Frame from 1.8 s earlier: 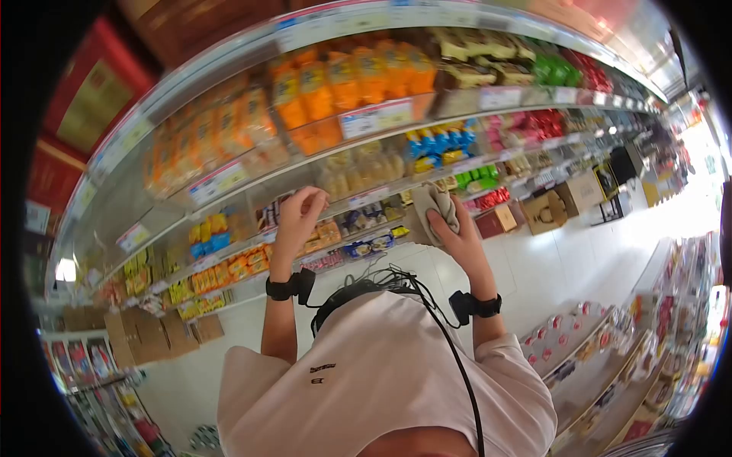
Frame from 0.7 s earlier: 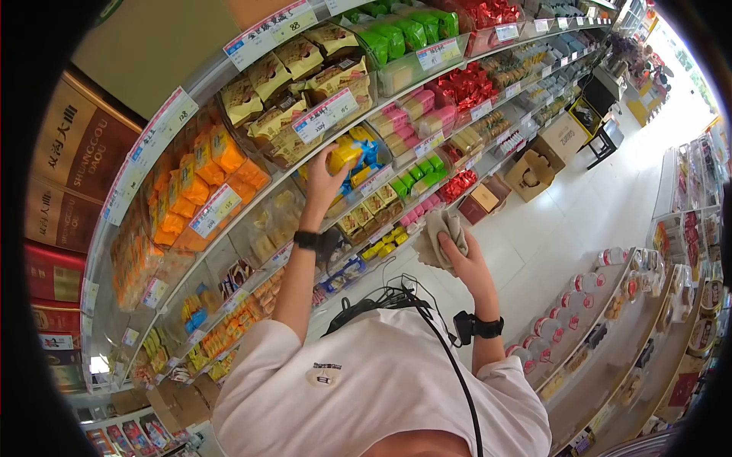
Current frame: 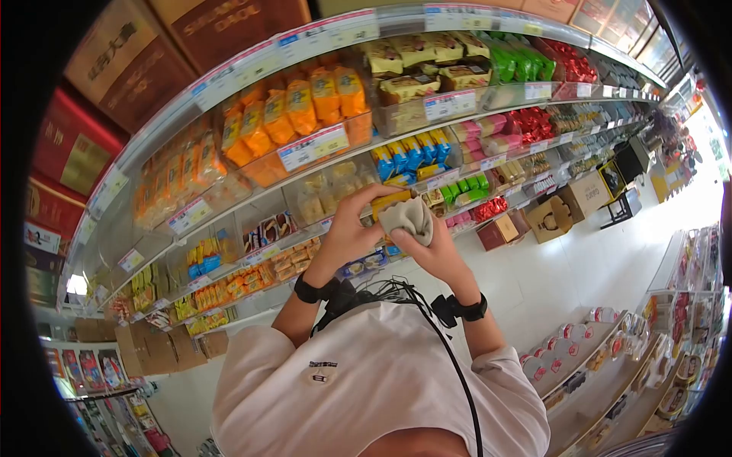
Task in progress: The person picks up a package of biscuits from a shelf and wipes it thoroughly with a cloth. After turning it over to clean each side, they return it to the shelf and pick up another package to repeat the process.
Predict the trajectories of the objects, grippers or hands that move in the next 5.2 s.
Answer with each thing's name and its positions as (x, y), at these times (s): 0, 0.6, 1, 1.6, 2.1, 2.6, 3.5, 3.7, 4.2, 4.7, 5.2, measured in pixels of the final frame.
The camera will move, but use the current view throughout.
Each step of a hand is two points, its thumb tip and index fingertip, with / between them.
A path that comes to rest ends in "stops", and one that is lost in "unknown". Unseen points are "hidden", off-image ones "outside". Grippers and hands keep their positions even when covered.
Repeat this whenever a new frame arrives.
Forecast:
grey cloth: (408, 219) (394, 252) (391, 257) (391, 239) (397, 234) (386, 241) (360, 254) (364, 263) (360, 241) (399, 221) (356, 241)
yellow and blue biscuit package: (389, 203) (340, 232) (331, 231) (321, 218) (313, 221) (308, 230) (317, 233) (318, 238) (332, 227) (362, 243) (317, 208)
left hand: (393, 220)/(399, 193) (354, 229)/(354, 200) (332, 216)/(338, 194) (304, 198)/(329, 184) (292, 193)/(322, 175) (291, 200)/(324, 177) (318, 217)/(321, 182) (327, 232)/(327, 188) (345, 225)/(345, 206) (368, 228)/(376, 208) (296, 201)/(329, 176)
right hand: (393, 237)/(397, 205) (366, 285)/(384, 223) (369, 274)/(378, 237) (374, 252)/(376, 228) (380, 240)/(381, 221) (373, 250)/(373, 231) (344, 273)/(346, 253) (347, 278)/(351, 255) (347, 248)/(358, 197) (390, 222)/(410, 177) (367, 259)/(347, 216)

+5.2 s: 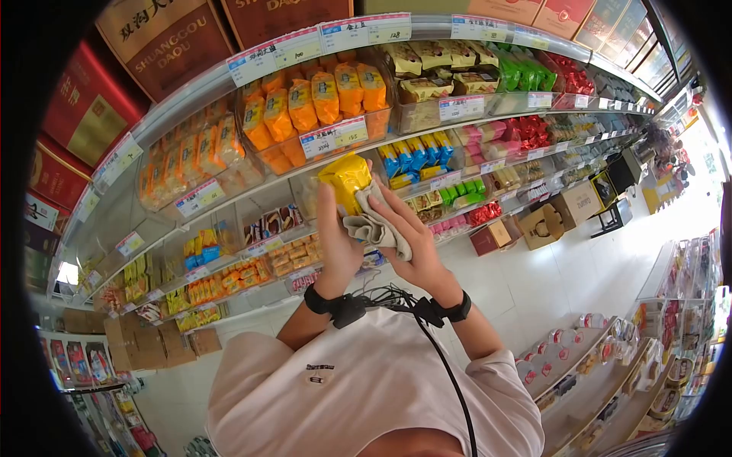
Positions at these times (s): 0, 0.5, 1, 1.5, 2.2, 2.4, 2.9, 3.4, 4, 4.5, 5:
grey cloth: (376, 226) (384, 199) (394, 218) (450, 231) (429, 224) (393, 230) (344, 238) (341, 239) (362, 241) (365, 234) (422, 232)
yellow and blue biscuit package: (348, 189) (360, 193) (360, 200) (432, 195) (407, 205) (355, 217) (235, 246) (199, 244) (211, 232) hidden hidden
left hand: (321, 184)/(353, 163) (364, 199)/(349, 173) (367, 206)/(340, 166) (446, 224)/(429, 178) (415, 208)/(399, 176) (373, 224)/(353, 179) (223, 239)/(227, 227) (207, 243)/(190, 242) (218, 229)/(203, 223) (202, 231)/(204, 236) (338, 215)/(337, 217)
right hand: (384, 245)/(372, 200) (382, 205)/(382, 180) (389, 219)/(376, 215) (469, 208)/(445, 194) (422, 217)/(410, 201) (381, 225)/(373, 214) (348, 227)/(351, 218) (346, 233)/(349, 216) (368, 235)/(371, 220) (376, 226)/(375, 213) (445, 220)/(434, 212)

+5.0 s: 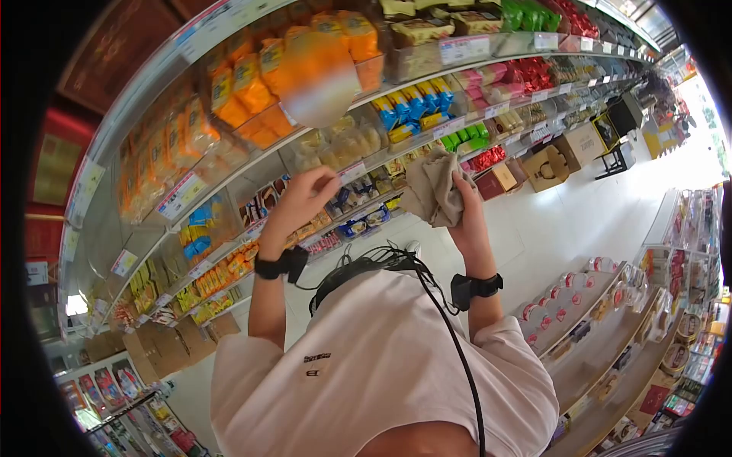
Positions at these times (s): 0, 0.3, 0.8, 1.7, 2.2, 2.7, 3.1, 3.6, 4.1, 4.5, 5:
grey cloth: (435, 190) (487, 190) (525, 188) (466, 176) (423, 176) (433, 180) (439, 185) (433, 200) (418, 157) (422, 187) (422, 200)
yellow and blue biscuit package: hidden (398, 111) (390, 106) (452, 157) (387, 186) (366, 168) (387, 165) (390, 169) (389, 170) (385, 166) (396, 169)
left hand: (338, 182)/(337, 185) (414, 120)/(406, 112) (422, 111)/(410, 88) (460, 191)/(460, 143) (384, 190)/(373, 153) (365, 183)/(338, 134) (386, 180)/(360, 134) (384, 176)/(368, 137) (411, 188)/(381, 148) (395, 180)/(362, 141) (409, 187)/(387, 137)
right hand: (460, 175)/(445, 166) (512, 184)/(498, 173) (545, 183)/(532, 175) (471, 159)/(454, 143) (407, 203)/(408, 159) (425, 202)/(419, 169) (414, 200)/(428, 166) (410, 203)/(422, 191) (420, 168)/(411, 127) (410, 172)/(398, 160) (433, 159)/(406, 170)

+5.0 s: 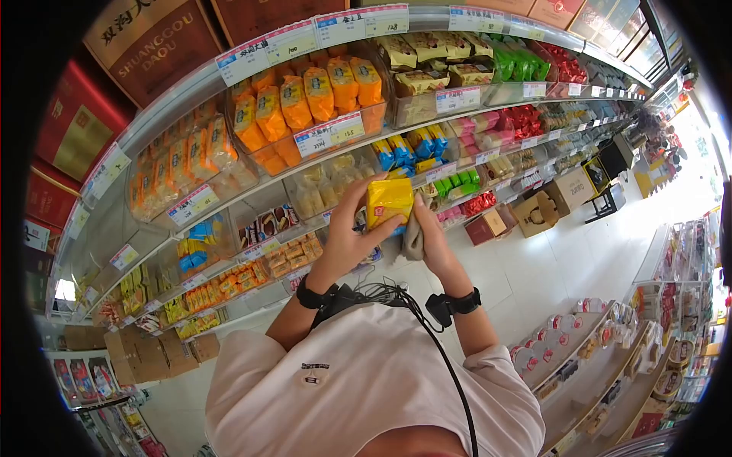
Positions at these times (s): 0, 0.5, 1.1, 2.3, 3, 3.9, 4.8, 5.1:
grey cloth: (411, 234) (385, 201) (422, 203) (429, 189) (403, 213) (405, 216) (411, 197) (414, 212)
yellow and blue biscuit package: (389, 203) (373, 212) (387, 206) (394, 199) (371, 182) (366, 191) (374, 201) (367, 206)
left hand: (399, 220)/(384, 175) (394, 217)/(382, 182) (399, 220)/(388, 172) (398, 216)/(385, 184) (375, 192)/(361, 168) (352, 187)/(362, 171) (372, 213)/(353, 171) (360, 218)/(344, 173)
right hand: (422, 198)/(398, 207) (386, 218)/(386, 180) (412, 195)/(403, 194) (416, 195)/(426, 163) (390, 209)/(385, 189) (381, 229)/(395, 198) (397, 206)/(396, 180) (397, 216)/(397, 199)

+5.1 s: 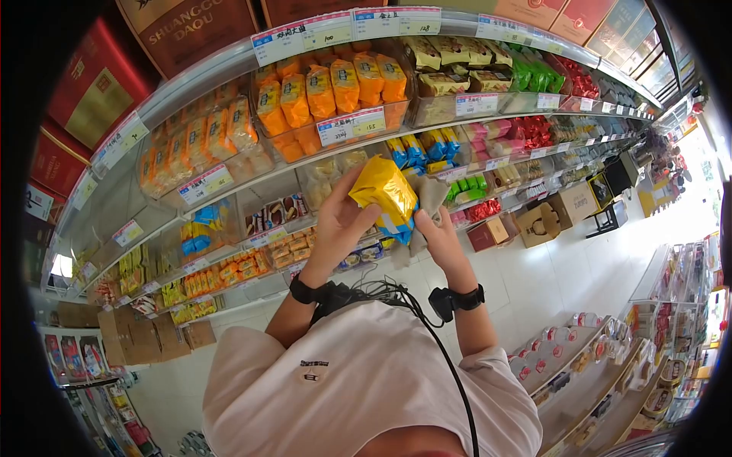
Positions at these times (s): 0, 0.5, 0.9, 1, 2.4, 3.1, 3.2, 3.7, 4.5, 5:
grey cloth: (428, 209) (430, 219) (439, 210) (443, 188) (427, 192) (416, 204) (427, 199) (430, 218) (389, 211) (327, 222)
yellow and blue biscuit package: (385, 198) (386, 197) (378, 180) (378, 182) (396, 199) (393, 212) (394, 208) (398, 208) (355, 218) (303, 247)
left hand: (379, 209)/(365, 164) (382, 210)/(379, 172) (368, 187)/(363, 159) (379, 192)/(370, 164) (397, 213)/(389, 179) (396, 228)/(399, 193) (396, 226)/(397, 190) (391, 224)/(386, 186) (350, 225)/(341, 198) (311, 248)/(303, 221)
right hand: (412, 211)/(411, 195) (405, 225)/(411, 203) (432, 201)/(431, 196) (462, 180)/(447, 178) (439, 188)/(428, 179) (419, 203)/(420, 189) (420, 198)/(423, 187) (423, 202)/(409, 203) (389, 201)/(383, 200) (324, 225)/(319, 210)

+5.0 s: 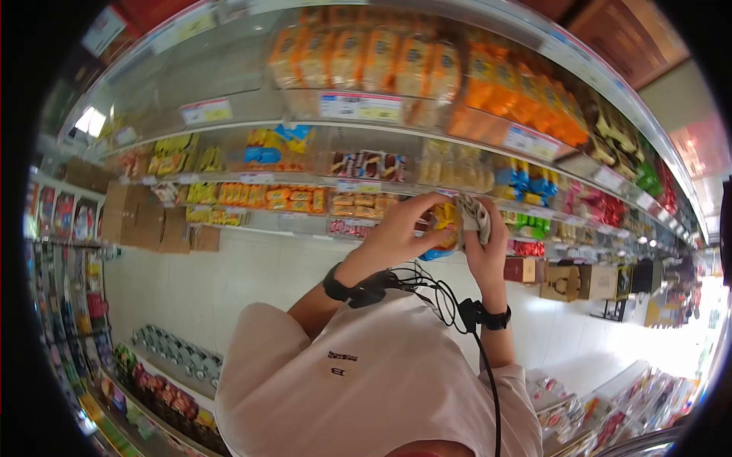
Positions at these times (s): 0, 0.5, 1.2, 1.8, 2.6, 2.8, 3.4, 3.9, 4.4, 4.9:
grey cloth: (474, 217) (385, 192) (406, 226) (460, 239) (547, 289) (551, 296) (556, 279) (547, 242) (528, 248) (533, 247)
yellow and blue biscuit package: (439, 230) (365, 203) (263, 147) (269, 141) hidden hidden hidden hidden hidden hidden
yellow and blue biscuit package: hidden hidden hidden hidden (547, 187) (533, 180) (558, 211) (542, 219) (528, 226) (521, 209)
left hand: (450, 235)/(450, 203) (366, 205)/(360, 174) (273, 148)/(261, 145) (295, 147)/(286, 143) (547, 199)/(549, 186) (534, 189)/(544, 166) (563, 218)/(566, 201) (538, 243)/(551, 218) (526, 237)/(533, 202) (526, 202)/(520, 177)
right hand: (468, 218)/(471, 202) (377, 210)/(385, 176) (412, 239)/(414, 211) (459, 249)/(463, 228) (562, 289)/(554, 280) (564, 298)/(558, 289) (569, 285)/(562, 274) (559, 238)/(547, 222) (544, 239)/(532, 228) (539, 239)/(535, 232)

